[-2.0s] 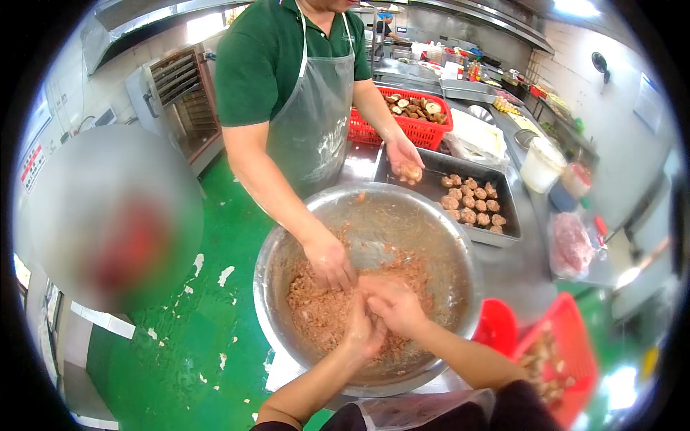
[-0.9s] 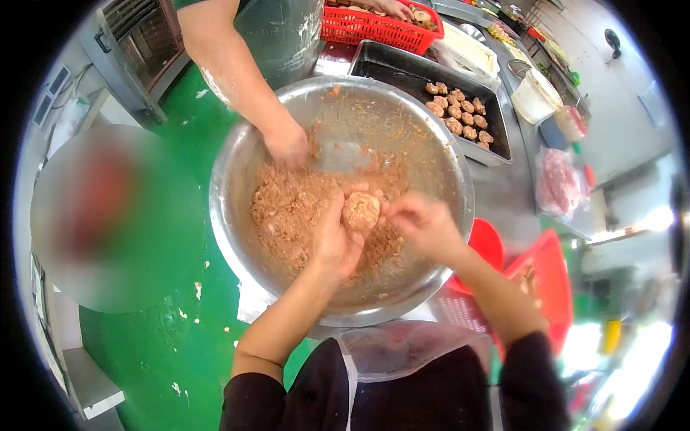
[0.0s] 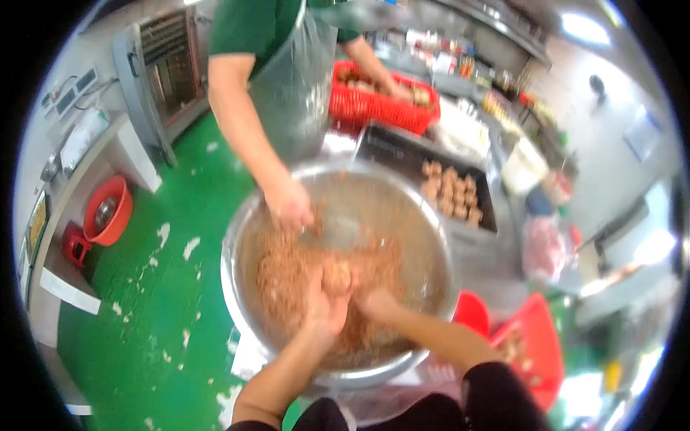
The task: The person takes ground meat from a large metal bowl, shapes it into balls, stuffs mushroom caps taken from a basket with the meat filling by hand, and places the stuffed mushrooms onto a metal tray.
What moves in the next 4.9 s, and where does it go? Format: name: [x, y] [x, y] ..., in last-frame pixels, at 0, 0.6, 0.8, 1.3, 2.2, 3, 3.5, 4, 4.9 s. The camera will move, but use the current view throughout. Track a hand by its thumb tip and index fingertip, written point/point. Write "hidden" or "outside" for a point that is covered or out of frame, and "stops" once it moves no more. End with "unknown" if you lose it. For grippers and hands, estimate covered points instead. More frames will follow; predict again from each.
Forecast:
meat-stuffed mushroom cap: [337, 278] [349, 277] [357, 284] [370, 294] [361, 278] [367, 287] hidden hidden [467, 282]
left hand: [318, 266]/[333, 260] [336, 264]/[346, 260] [345, 269]/[353, 264] [371, 278]/[375, 270] [354, 269]/[361, 258] [350, 269]/[373, 263] [361, 270]/[384, 263] [364, 277]/[395, 274] [464, 263]/[471, 268]
right hand: [366, 303]/[364, 300] [383, 270]/[382, 266] [378, 273]/[377, 266] [383, 284]/[376, 271] [385, 276]/[378, 264] [372, 285]/[368, 268] [383, 274]/[374, 251] [378, 283]/[380, 255] [521, 285]/[519, 271]

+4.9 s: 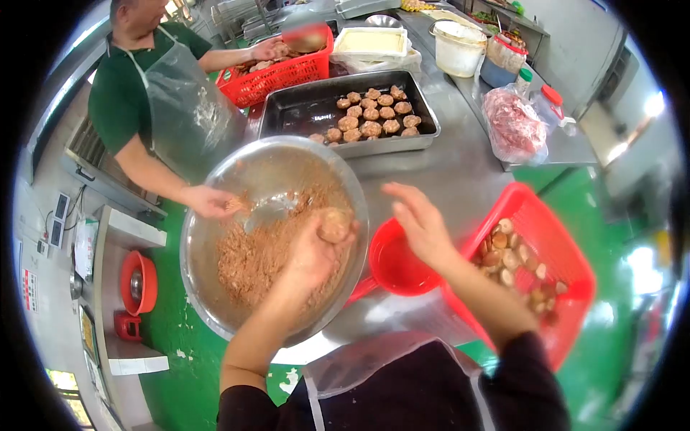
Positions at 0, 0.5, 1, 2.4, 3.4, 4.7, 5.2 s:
meat-stuffed mushroom cap: [334, 225] [328, 113] [325, 126] hidden hidden hidden hidden
meat-stuffed mushroom cap: hidden hidden hidden hidden hidden [512, 253] [399, 272]
left hand: [313, 210]/[339, 208] [326, 102]/[329, 105] [334, 117]/[330, 120] [474, 300]/[479, 295] [473, 302]/[479, 297] [480, 279]/[483, 276] [397, 265]/[404, 260]
right hand: [397, 207]/[388, 190] [478, 205]/[472, 197] [475, 218]/[467, 206] [543, 280]/[544, 273] [515, 288]/[516, 283] [513, 256]/[508, 251] [408, 288]/[402, 282]

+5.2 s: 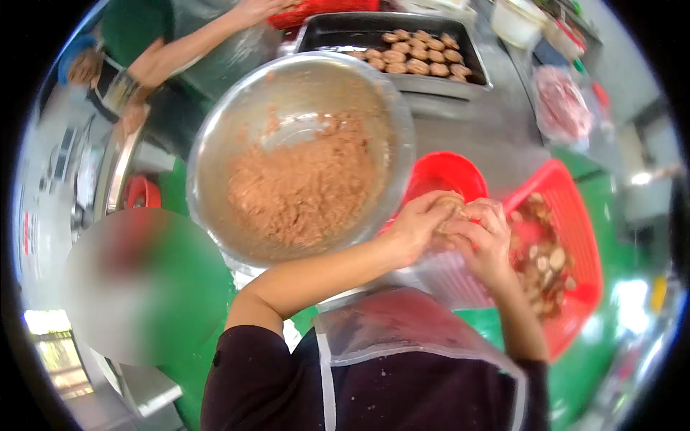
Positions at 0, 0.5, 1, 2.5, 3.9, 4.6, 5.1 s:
meat-stuffed mushroom cap: [450, 211] [254, 180] [274, 183] [317, 223] [304, 257] [334, 223] [400, 218]
red plastic mushroom basket: [544, 256] [544, 256] [544, 256] [544, 256] [544, 256] [544, 269] [529, 265]
left hand: [448, 203]/[455, 199] [247, 173]/[249, 163] [269, 177]/[273, 166] [303, 207]/[324, 202] [283, 247]/[303, 237] [323, 210]/[340, 205] [394, 202]/[405, 200]
right hand: [456, 231]/[454, 222] [354, 181]/[351, 177] [342, 231]/[346, 228] [328, 230]/[327, 218] [306, 236]/[309, 230] [569, 349]/[583, 347] [557, 351]/[561, 344]

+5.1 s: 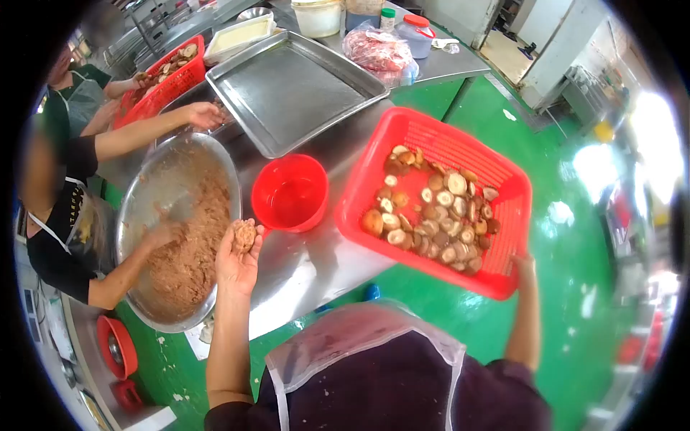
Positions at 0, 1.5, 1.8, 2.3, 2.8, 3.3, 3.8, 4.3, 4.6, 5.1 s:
meat-stuffed mushroom cap: [244, 236] hidden hidden [191, 263] [219, 205] [334, 94] [354, 94] stops
red plastic mushroom basket: [434, 205] [428, 187] stops
left hand: [230, 227]/[240, 221] [174, 252]/[202, 235] [165, 256]/[192, 239] [161, 257]/[193, 236] [192, 193]/[221, 185] [342, 81]/[341, 89] [358, 85]/[355, 88] [347, 88]/[348, 88] [348, 130]/[354, 129] [324, 178]/[332, 160]
right hand: [512, 256]/[514, 247] [191, 259]/[185, 251] [168, 256]/[167, 243] [183, 262]/[170, 249] [248, 192]/[237, 175] [445, 202]/[440, 199] [450, 181]/[446, 178] [425, 163]/[425, 157] [403, 153]/[406, 145] [365, 167]/[361, 149]

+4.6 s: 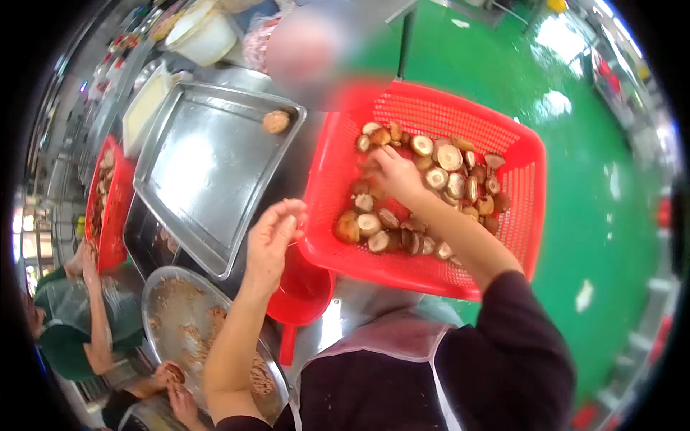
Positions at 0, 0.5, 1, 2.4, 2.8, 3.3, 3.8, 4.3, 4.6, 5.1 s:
meat-stuffed mushroom cap: hidden [299, 322] [206, 403] [232, 406] [224, 407] [225, 406] [227, 404] [236, 410] [237, 412] [240, 417]
left hand: [291, 217]/[299, 203] [298, 330]/[293, 298] [203, 405]/[198, 397] [218, 400]/[220, 388] [220, 408]/[214, 394] [224, 412]/[215, 396] [228, 405]/[219, 389] [216, 419]/[222, 391] [219, 425]/[222, 395] [219, 424]/[228, 396]
right hand: [374, 170]/[373, 158] [335, 292]/[316, 287] [244, 380]/[237, 377] [231, 406]/[221, 408] [233, 407]/[225, 408] [220, 413]/[210, 412] [230, 403]/[217, 403] [236, 407]/[222, 404] [232, 409]/[220, 405] [229, 419]/[222, 409]

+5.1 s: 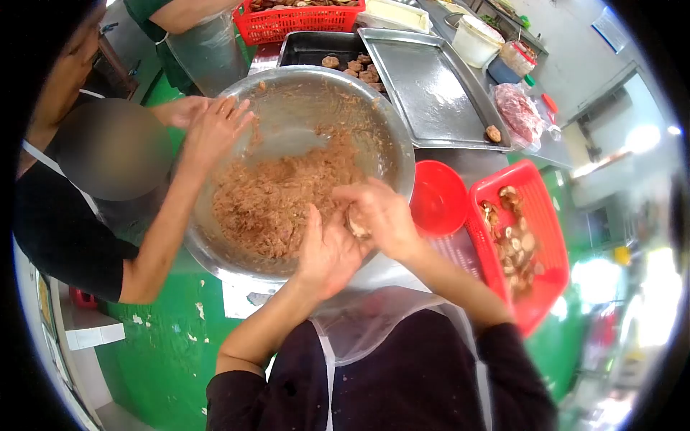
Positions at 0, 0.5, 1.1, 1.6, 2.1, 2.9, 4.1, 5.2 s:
meat-stuffed mushroom cap: [358, 222] [386, 225] [430, 219] [454, 211] [473, 206] hidden [467, 134] [455, 118]
shiitake mushroom cap: hidden hidden hidden hidden hidden hidden [520, 221] [235, 177]
left hand: [305, 201]/[366, 193] [354, 205]/[390, 201] [409, 202]/[426, 196] [429, 186]/[451, 194] [452, 170]/[476, 190] [491, 144]/[499, 162] [482, 132]/[474, 125] [225, 170]/[232, 163]
right hand: [352, 207]/[341, 194] [441, 181]/[415, 157] [472, 188]/[433, 157] [462, 201]/[457, 164] [481, 183]/[465, 166] [507, 169]/[507, 147] [523, 224]/[524, 225] [312, 183]/[306, 181]

